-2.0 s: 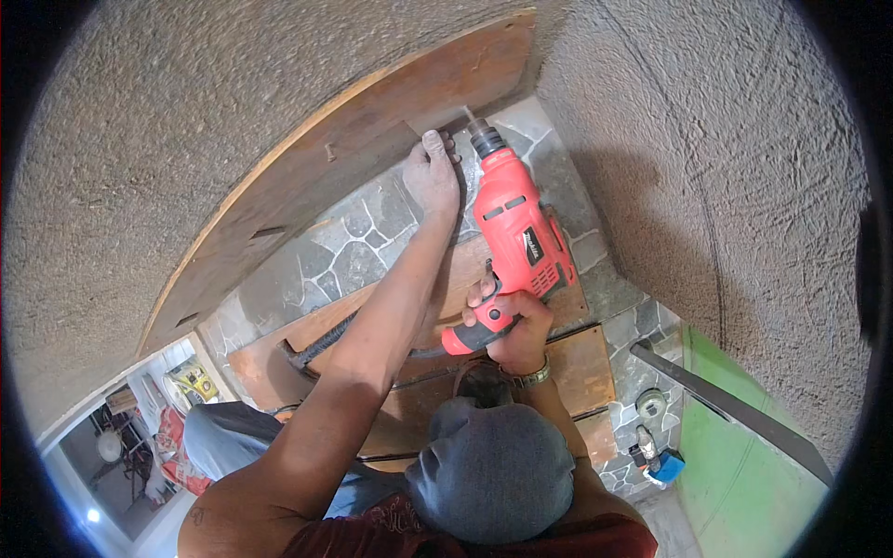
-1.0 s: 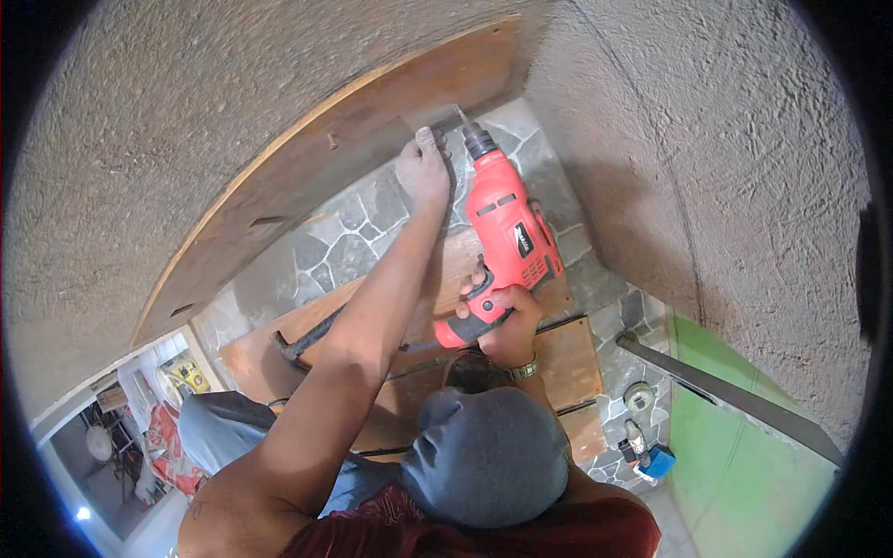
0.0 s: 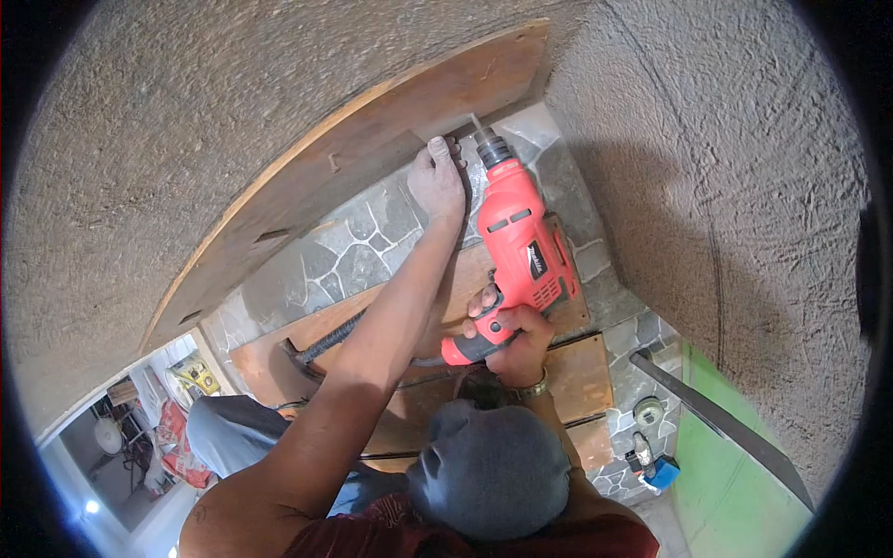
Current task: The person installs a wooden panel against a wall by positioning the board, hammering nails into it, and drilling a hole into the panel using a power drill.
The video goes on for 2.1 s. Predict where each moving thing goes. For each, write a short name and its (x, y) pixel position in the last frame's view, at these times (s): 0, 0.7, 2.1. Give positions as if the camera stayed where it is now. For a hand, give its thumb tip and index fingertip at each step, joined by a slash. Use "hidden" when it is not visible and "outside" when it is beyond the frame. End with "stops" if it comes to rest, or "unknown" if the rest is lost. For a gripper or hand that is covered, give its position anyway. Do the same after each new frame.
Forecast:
red power drill: (520, 247) (525, 247) (551, 298)
right hand: (506, 320)/(496, 275) (509, 319)/(497, 275) (535, 369)/(519, 310)

